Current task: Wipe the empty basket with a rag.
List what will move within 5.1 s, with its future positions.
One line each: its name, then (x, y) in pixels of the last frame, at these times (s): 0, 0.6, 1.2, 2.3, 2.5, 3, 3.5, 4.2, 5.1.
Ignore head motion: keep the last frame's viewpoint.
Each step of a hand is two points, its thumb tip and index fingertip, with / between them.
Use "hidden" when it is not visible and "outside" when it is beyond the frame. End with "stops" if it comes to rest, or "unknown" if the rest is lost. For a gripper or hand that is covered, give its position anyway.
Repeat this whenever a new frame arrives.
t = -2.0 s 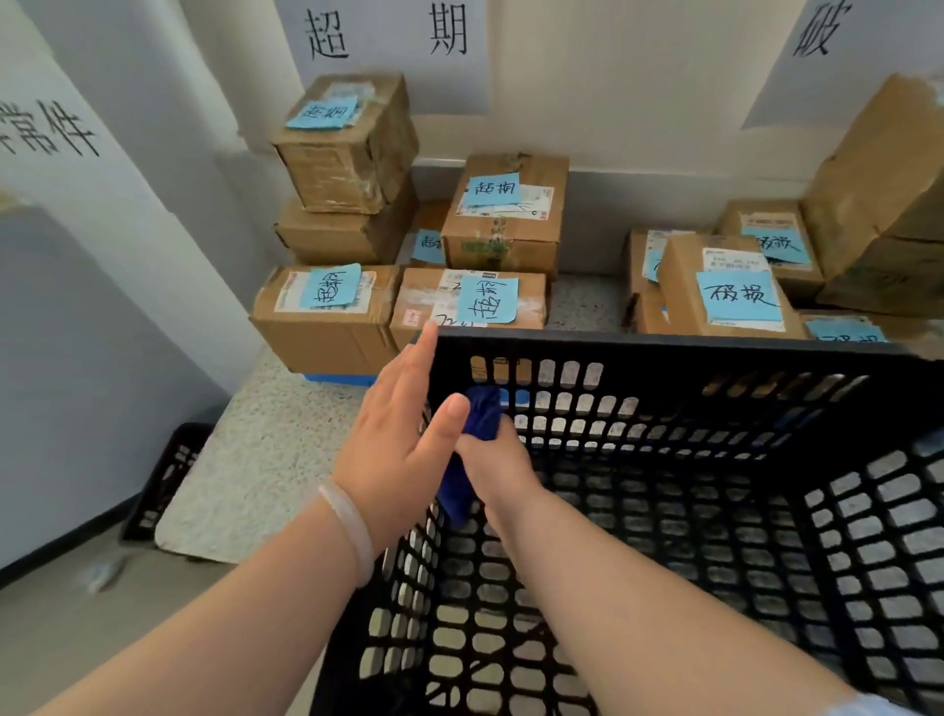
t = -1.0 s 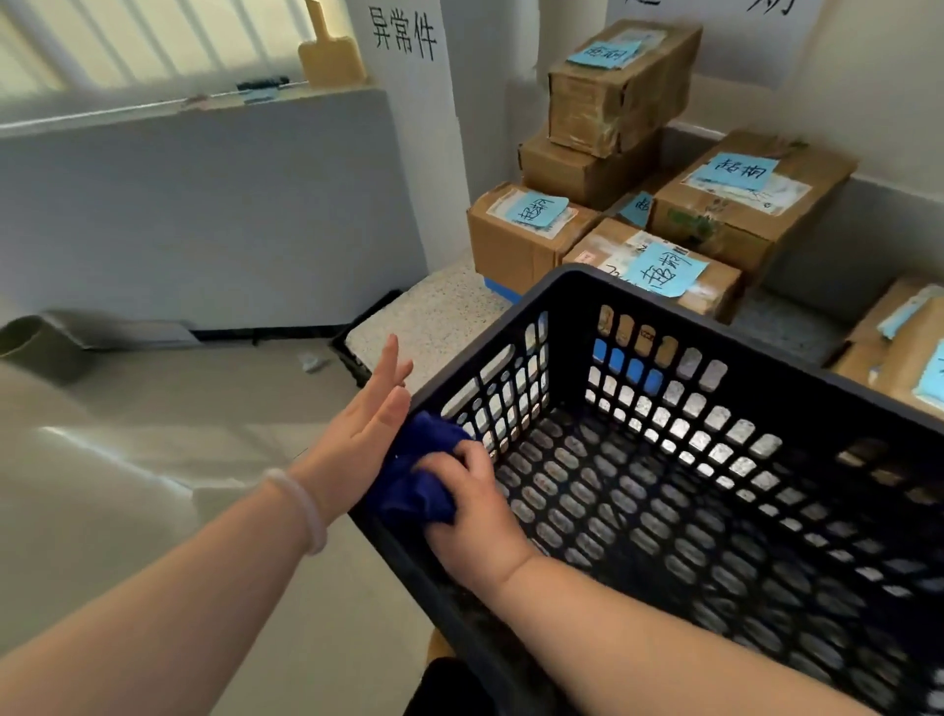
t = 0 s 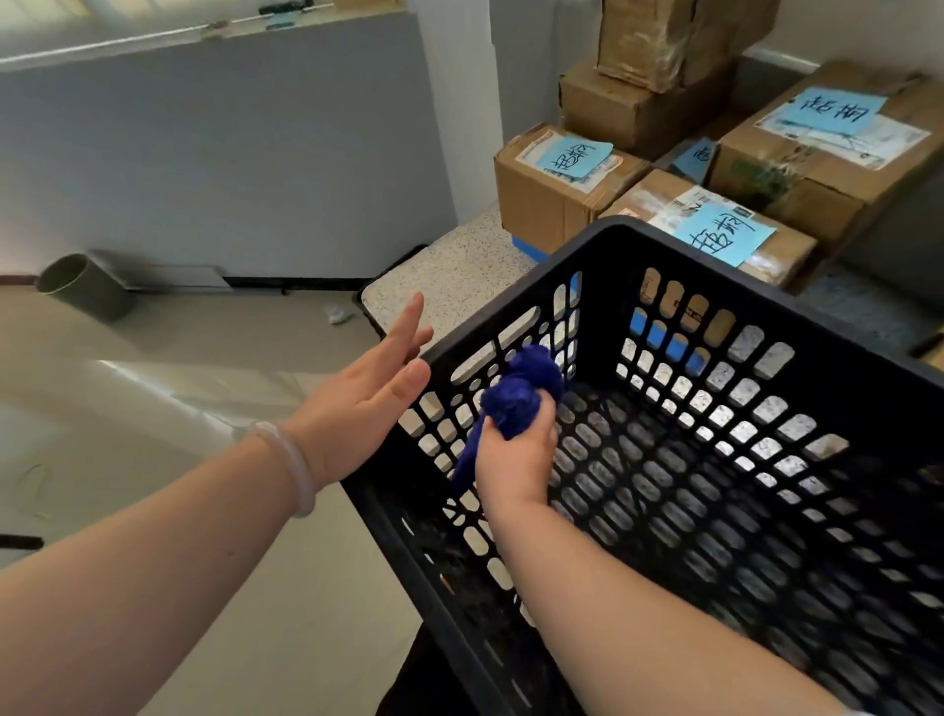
blue rag: (512, 402) (485, 446) (553, 384) (482, 495) (550, 434) (555, 435) (539, 481) (529, 599) (589, 675)
black plastic basket: (679, 524) (687, 529) (669, 513) (660, 521) (649, 515) (668, 521) (678, 525) (708, 562) (707, 586)
left hand: (426, 358)/(425, 285) (429, 357)/(428, 285) (432, 360)/(428, 287) (412, 390)/(417, 312) (409, 396)/(419, 322) (455, 374)/(454, 308) (469, 409)/(467, 316) stops
right hand: (489, 412)/(525, 375) (483, 439)/(487, 431) (532, 398)/(561, 363) (514, 507)/(487, 476) (567, 433)/(563, 414) (551, 475)/(545, 442) (561, 505)/(543, 477) (555, 649)/(515, 617) outside/(578, 706)

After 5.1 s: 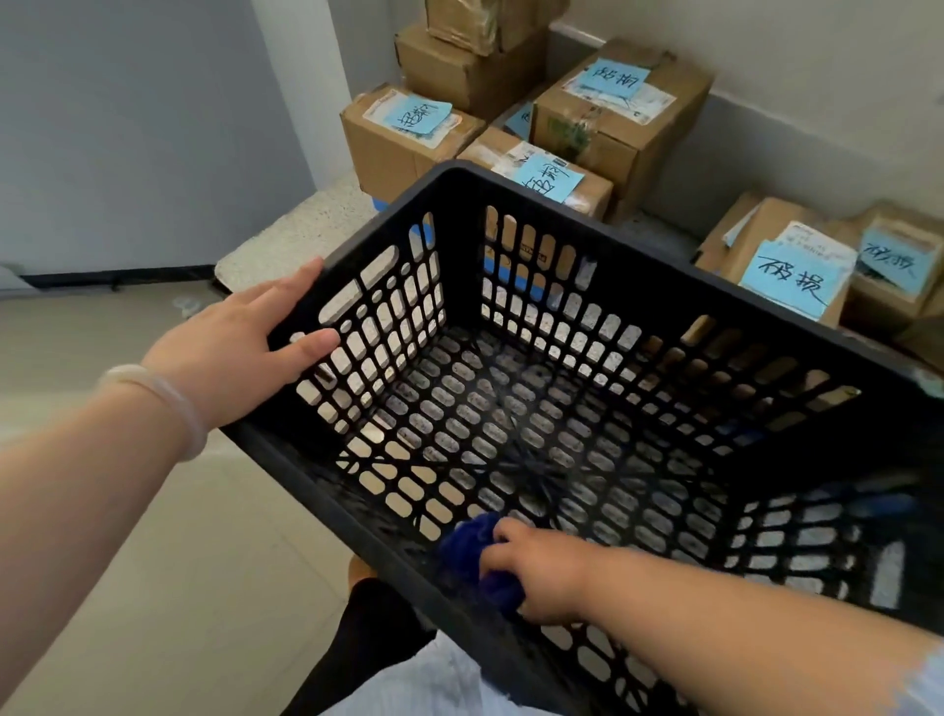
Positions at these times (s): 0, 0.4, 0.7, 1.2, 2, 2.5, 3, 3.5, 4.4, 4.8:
blue rag: (479, 558) (572, 399) (554, 482) (587, 560) (618, 424) (591, 511) (616, 558) (677, 543) (877, 507) outside
black plastic basket: (546, 443) (548, 444) (547, 445) (555, 440) (548, 423) (558, 433) (587, 425) (611, 429) (588, 416) (596, 415)
left hand: (333, 329)/(320, 253) (336, 337)/(325, 254) (332, 331)/(323, 251) (355, 351)/(343, 246) (613, 407)/(654, 370) (557, 548)/(600, 561) (568, 527)/(633, 564) (636, 544)/(697, 541) (849, 521)/(905, 531) outside
right hand: (512, 602)/(473, 584) (599, 424)/(580, 398) (593, 516)/(560, 490) (603, 568)/(560, 514) (837, 595)/(902, 522) (864, 610)/outside (868, 608)/outside (880, 611)/outside outside outside

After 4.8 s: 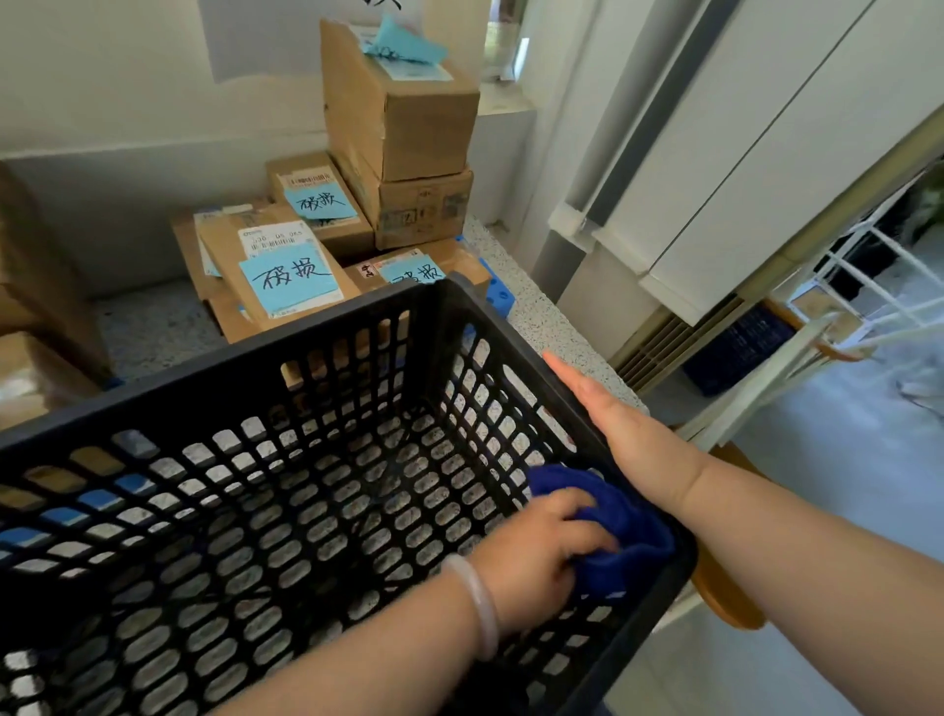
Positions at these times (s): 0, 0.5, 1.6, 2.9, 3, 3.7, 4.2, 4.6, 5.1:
blue rag: (608, 528) (461, 350) (429, 384) (563, 600) (520, 627) (307, 631) outside outside outside
black plastic basket: (317, 524) (330, 522) (362, 495) (301, 675) (298, 690) outside outside outside outside
left hand: (579, 556)/(612, 548) (442, 363)/(424, 325) (418, 395)/(390, 373) (523, 629)/(574, 594) (481, 659)/(529, 619) (291, 602)/(284, 545) outside outside outside
right hand: (573, 366)/(540, 347) (579, 377)/(540, 341) (570, 384)/(543, 341) (561, 379)/(541, 344) (554, 387)/(540, 343) (277, 677)/(277, 564) outside outside outside

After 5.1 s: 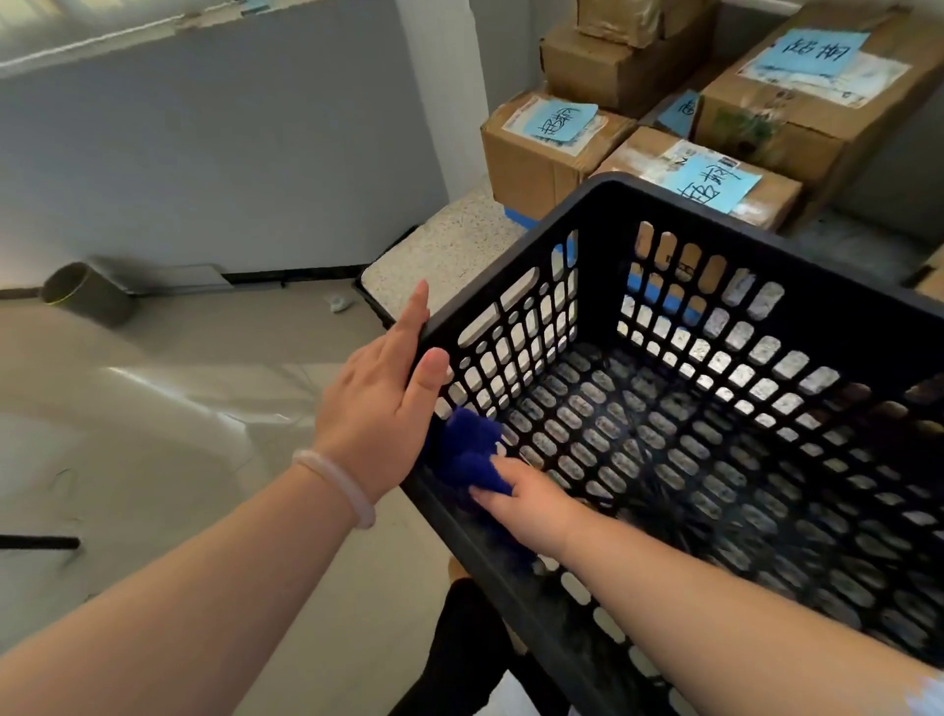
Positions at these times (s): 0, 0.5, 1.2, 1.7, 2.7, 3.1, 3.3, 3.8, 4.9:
blue rag: (469, 455) (477, 468) (517, 517) (517, 510) (546, 539) (632, 638) (625, 634) (594, 589) outside
black plastic basket: (686, 458) (715, 491) (758, 551) (729, 547) (734, 562) (767, 582) (771, 569) (749, 561) (734, 554)
left hand: (437, 353)/(425, 279) (442, 352)/(430, 279) (445, 345)/(429, 278) (451, 346)/(435, 278) (453, 338)/(437, 280) (456, 341)/(439, 282) stops
right hand: (467, 489)/(461, 488) (469, 482)/(443, 484) (524, 527)/(485, 513) (559, 548)/(514, 507) (572, 590)/(534, 532) (640, 681)/(600, 615) (641, 687)/(601, 629) (643, 664)/(611, 625) outside

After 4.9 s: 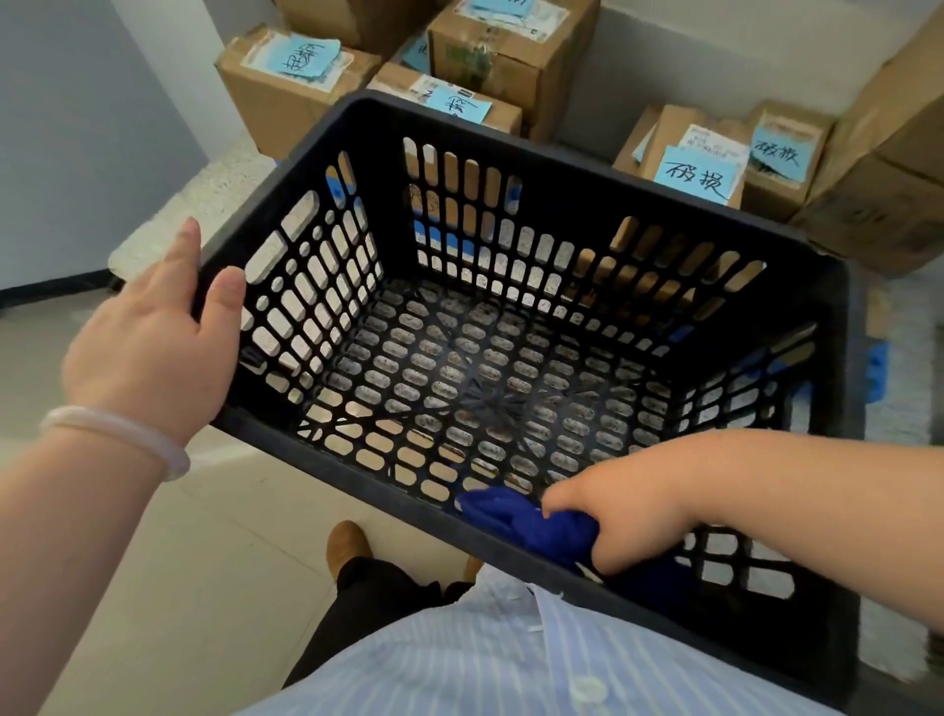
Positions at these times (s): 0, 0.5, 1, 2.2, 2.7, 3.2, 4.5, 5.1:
blue rag: (549, 531) (598, 551) (650, 571) (363, 297) (487, 371) (364, 177) (798, 273) (818, 593)
black plastic basket: (509, 376) (511, 379) (513, 385) (398, 396) (403, 378) (434, 357) (486, 355) (446, 377)
left hand: (230, 264)/(187, 214) (222, 269)/(164, 215) (233, 263)/(192, 216) (343, 234)/(367, 227) (287, 224)/(303, 123) (234, 291)/(268, 183) (301, 258)/(284, 158) (277, 254)/(283, 170)

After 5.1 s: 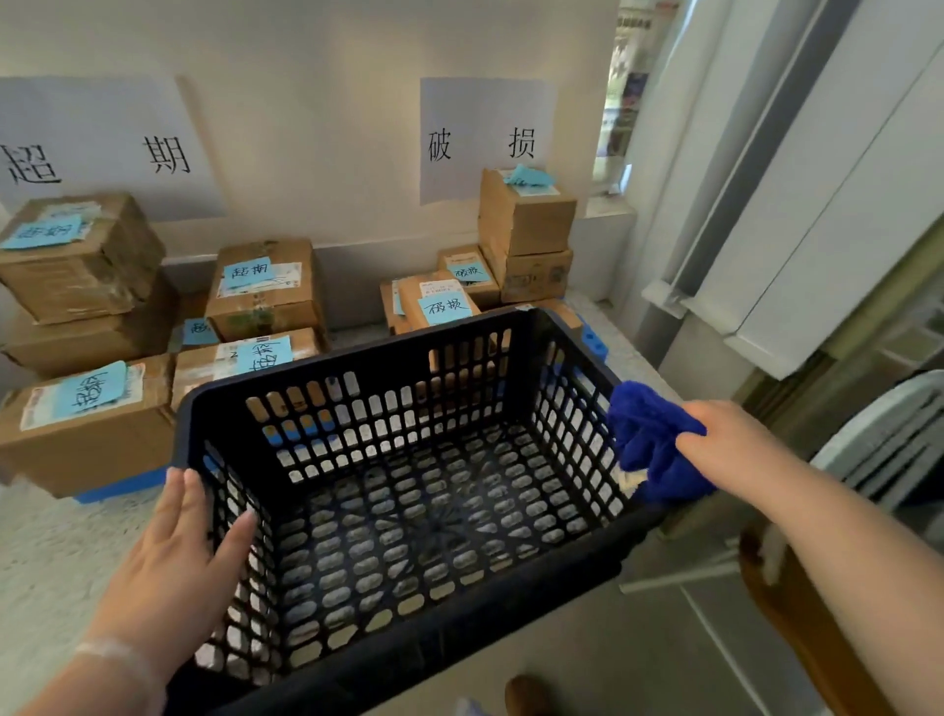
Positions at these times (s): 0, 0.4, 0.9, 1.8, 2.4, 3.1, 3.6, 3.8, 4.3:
blue rag: (653, 438) (521, 549) (268, 669) (274, 694) (211, 437) (373, 346) (727, 338) (740, 339) (716, 346)
black plastic basket: (413, 509) (418, 509) (433, 494) (428, 498) (421, 497) (434, 458) stops
left hand: (253, 513)/(193, 465) (247, 506)/(192, 467) (228, 502)/(189, 471) outside/(255, 696) (179, 468)/(193, 419) (356, 350)/(360, 307) (708, 341)/(715, 297) (724, 338)/(724, 304) (638, 343)/(607, 295)
right hand: (687, 437)/(675, 446) (541, 576)/(520, 515) outside/(245, 663) (354, 705)/(345, 610) (366, 660)/(377, 626) (413, 431)/(433, 373) (738, 317)/(721, 312) (746, 320)/(738, 316) (644, 342)/(636, 321)

